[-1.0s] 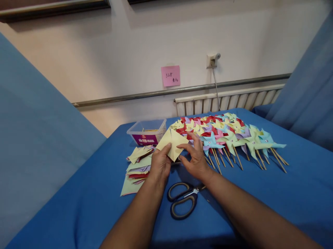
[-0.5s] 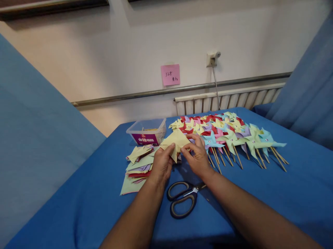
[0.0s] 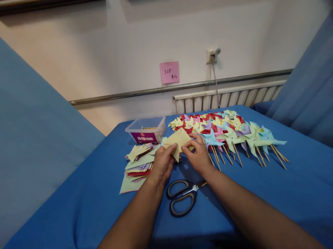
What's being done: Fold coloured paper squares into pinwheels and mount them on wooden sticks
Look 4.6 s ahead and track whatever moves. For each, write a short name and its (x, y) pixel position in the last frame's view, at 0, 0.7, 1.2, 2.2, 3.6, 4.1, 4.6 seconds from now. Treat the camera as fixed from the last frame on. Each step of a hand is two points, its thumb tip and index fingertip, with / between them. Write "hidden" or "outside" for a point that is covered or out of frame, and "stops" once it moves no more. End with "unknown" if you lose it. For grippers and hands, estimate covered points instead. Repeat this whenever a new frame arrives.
left hand: (179, 144)/(178, 139) (183, 147)/(180, 140) (182, 146)/(179, 142) (181, 147)/(176, 143) (175, 147)/(174, 141) (179, 146)/(178, 146) (182, 147)/(180, 149)
right hand: (183, 146)/(185, 150) (184, 146)/(185, 150) (184, 146)/(185, 146) (183, 145)/(186, 140) (178, 154)/(177, 154) (184, 148)/(184, 151) (185, 147)/(184, 150)

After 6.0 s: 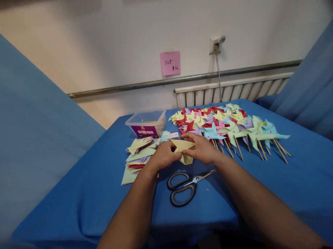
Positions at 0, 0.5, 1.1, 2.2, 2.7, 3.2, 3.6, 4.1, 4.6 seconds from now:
pale yellow pinwheel paper: (183, 148) (182, 141) (182, 140) (177, 137) stops
left hand: (181, 155)/(184, 154) (181, 145)/(178, 146) (183, 143)/(180, 141) (178, 140)/(177, 137) (180, 141)/(179, 137) (181, 141)/(179, 138) stops
right hand: (184, 151)/(179, 139) (181, 143)/(183, 137) (182, 140)/(187, 135) (182, 142)/(182, 145) (184, 141)/(185, 145) stops

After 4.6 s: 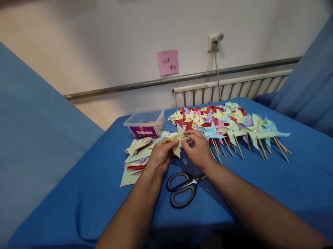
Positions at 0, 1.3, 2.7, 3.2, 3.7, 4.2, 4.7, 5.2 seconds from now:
pale yellow pinwheel paper: (179, 138) (180, 140) (173, 138) (178, 138) (178, 137) (178, 138) (179, 138) (165, 132)
left hand: (181, 142)/(177, 141) (180, 143)/(176, 139) (175, 140)/(174, 136) (179, 142)/(177, 139) (180, 143)/(178, 140) (180, 143)/(174, 144) (181, 143)/(178, 141) (167, 134)/(164, 132)
right hand: (184, 141)/(184, 145) (181, 141)/(184, 136) (177, 147)/(177, 148) (184, 141)/(184, 145) (183, 142)/(183, 146) (182, 141)/(183, 146) (183, 142)/(184, 146) (182, 142)/(182, 142)

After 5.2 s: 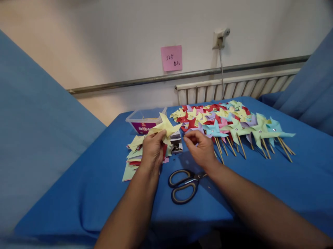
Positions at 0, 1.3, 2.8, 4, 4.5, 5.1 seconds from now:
pale yellow pinwheel paper: (167, 128) (174, 131) stops
left hand: (169, 130)/(166, 128) (175, 135)/(173, 132) stops
right hand: (185, 139)/(184, 139) (177, 160)/(173, 158) (182, 162)/(180, 163) (184, 157)/(182, 158) (184, 159)/(183, 161) (187, 159)/(182, 159)

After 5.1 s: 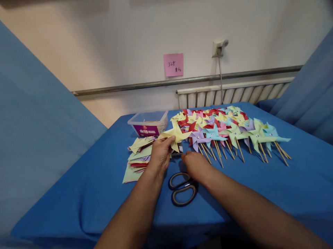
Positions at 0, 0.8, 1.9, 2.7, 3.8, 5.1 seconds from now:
pale yellow pinwheel paper: (176, 134) (175, 133) (185, 137) (185, 137) (188, 137) (188, 138)
left hand: (178, 137)/(176, 135) (177, 135)/(174, 135) (186, 141)/(185, 141) stops
right hand: (188, 162)/(183, 162) (184, 162)/(182, 163) (189, 141)/(187, 142) (190, 141)/(187, 142) (186, 142)/(189, 128) (187, 141)/(186, 138)

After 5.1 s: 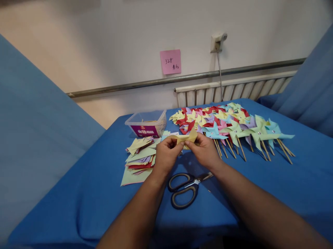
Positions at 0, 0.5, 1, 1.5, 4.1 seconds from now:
pale yellow pinwheel paper: (186, 138) (184, 138) (182, 134) (175, 132) (130, 131)
left hand: (185, 143)/(182, 144) (185, 142)/(180, 145) (186, 143)/(186, 138) (180, 138)/(178, 136) (129, 132)/(128, 132)
right hand: (185, 142)/(184, 138) (184, 141)/(184, 140) (189, 138)/(187, 138) (180, 145)/(177, 138) (142, 109)/(143, 115)

